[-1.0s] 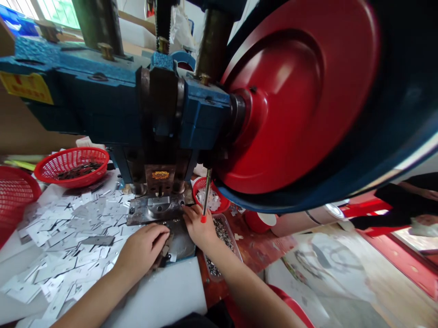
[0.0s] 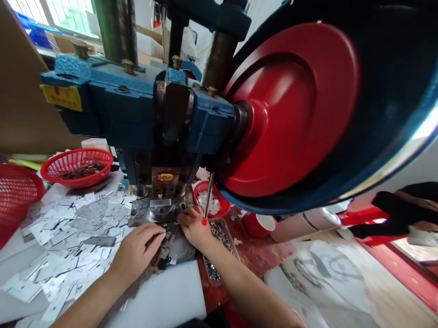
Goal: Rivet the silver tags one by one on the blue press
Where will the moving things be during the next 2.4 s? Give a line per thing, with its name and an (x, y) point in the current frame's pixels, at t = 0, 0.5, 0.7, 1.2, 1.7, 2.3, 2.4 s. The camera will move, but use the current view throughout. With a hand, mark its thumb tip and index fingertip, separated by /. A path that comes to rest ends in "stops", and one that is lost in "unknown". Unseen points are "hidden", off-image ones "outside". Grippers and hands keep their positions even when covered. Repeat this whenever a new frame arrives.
small metal clip: (163, 233) (141, 213) (142, 207) (152, 200) (159, 202) stops
left hand: (161, 234)/(164, 232) (142, 214)/(143, 212) (142, 208)/(143, 207) (151, 200)/(153, 199) (154, 199)/(156, 198) stops
right hand: (179, 218)/(177, 219) (163, 201)/(161, 198) (163, 201)/(161, 199) (169, 199)/(163, 198) (170, 206)/(161, 201) stops

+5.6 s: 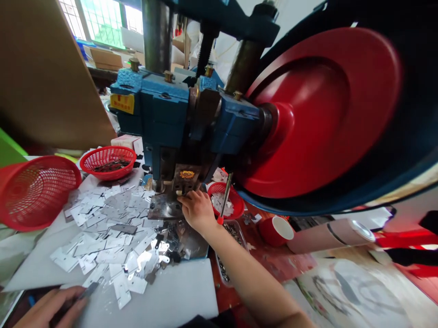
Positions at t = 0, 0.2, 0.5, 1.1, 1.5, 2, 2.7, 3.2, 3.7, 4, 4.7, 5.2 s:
silver rectangular tag: hidden (101, 267) (155, 232) (171, 224) (172, 219) (179, 196) stops
small metal clip: hidden hidden hidden hidden hidden hidden hidden hidden hidden (170, 235) (164, 231) (165, 224)
right hand: (183, 203)/(177, 199) (188, 204)/(180, 199) (182, 223)/(173, 219) (175, 223)/(173, 225) (182, 219)/(175, 217) (185, 199)/(182, 196) (196, 209)/(193, 207) (198, 220)/(193, 219) (176, 237)/(175, 232) (176, 234)/(172, 236) (195, 217)/(192, 214) (182, 199)/(180, 200)

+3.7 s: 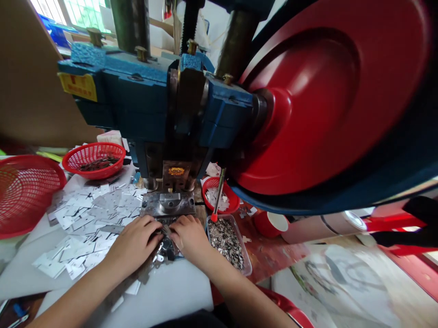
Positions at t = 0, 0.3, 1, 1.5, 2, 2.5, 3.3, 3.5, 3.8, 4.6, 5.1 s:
small metal clip: hidden (164, 233) (156, 230) (158, 222) (158, 196) (170, 195) stops
left hand: (159, 232)/(163, 229) (161, 235)/(164, 232) (157, 232)/(158, 234) (155, 224)/(159, 222) (157, 197)/(158, 196) (165, 192)/(166, 191) stops
right hand: (170, 235)/(169, 230) (169, 232)/(166, 234) (190, 213)/(186, 211) (175, 196)/(173, 196) (172, 194)/(170, 192) (180, 200)/(171, 195) stops

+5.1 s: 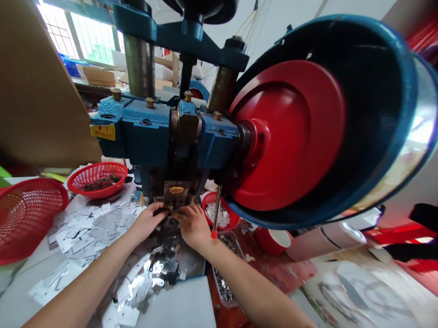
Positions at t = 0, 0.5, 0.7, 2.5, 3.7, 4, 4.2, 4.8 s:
left hand: (168, 211)/(170, 207) (168, 210)/(171, 205) (157, 209)/(158, 203) unknown
right hand: (179, 220)/(171, 215) (183, 215)/(173, 214) (197, 217)/(192, 213) (198, 243)/(192, 241) (217, 250)/(219, 257) (217, 253)/(220, 261) (218, 252)/(220, 258) (186, 254)/(183, 251)

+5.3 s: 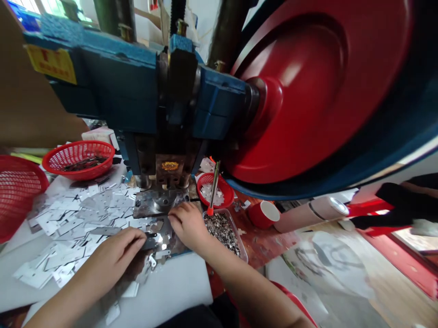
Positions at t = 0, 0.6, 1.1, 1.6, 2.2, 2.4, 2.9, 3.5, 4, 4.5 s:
silver rectangular tag: (151, 241) (149, 221) (154, 212) (164, 191) stops
small metal clip: hidden hidden hidden hidden hidden hidden hidden (167, 240) (157, 223) (146, 213)
left hand: (144, 239)/(148, 238) (148, 224)/(151, 204) (153, 209)/(150, 200) (160, 190)/(163, 186) (160, 210)/(162, 207) (166, 240)/(166, 236) (164, 238)/(164, 242) (164, 238)/(162, 241) (152, 221)/(157, 219) (145, 216)/(143, 207)
right hand: (169, 215)/(168, 215) (172, 201)/(167, 198) (163, 210)/(163, 211) (172, 192)/(172, 186) (182, 198)/(178, 197) (190, 207)/(185, 207) (188, 207)/(185, 200) (187, 209)/(184, 204) (184, 205)/(181, 207) unknown

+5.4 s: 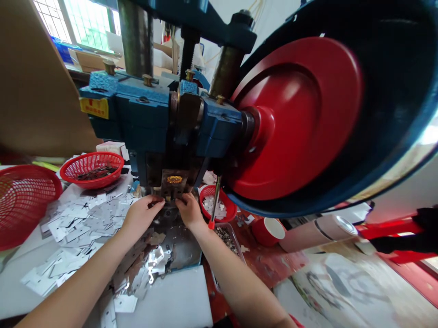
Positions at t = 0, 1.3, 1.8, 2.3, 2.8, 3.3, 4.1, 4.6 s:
silver rectangular tag: hidden hidden hidden (141, 232) (142, 233) (153, 233) (170, 203) (167, 205)
left hand: (163, 201)/(163, 200) (130, 234)/(131, 234) (136, 240)/(137, 234) (136, 236)/(135, 231) (141, 234)/(140, 233) (156, 229)/(160, 222) (167, 201)/(171, 199) (172, 251)/(179, 245)
right hand: (176, 200)/(171, 199) (215, 212)/(198, 206) (193, 197)/(193, 197) (178, 238)/(176, 239) (171, 208)/(169, 208) (167, 224)/(159, 220) (178, 202)/(175, 198) (182, 260)/(180, 261)

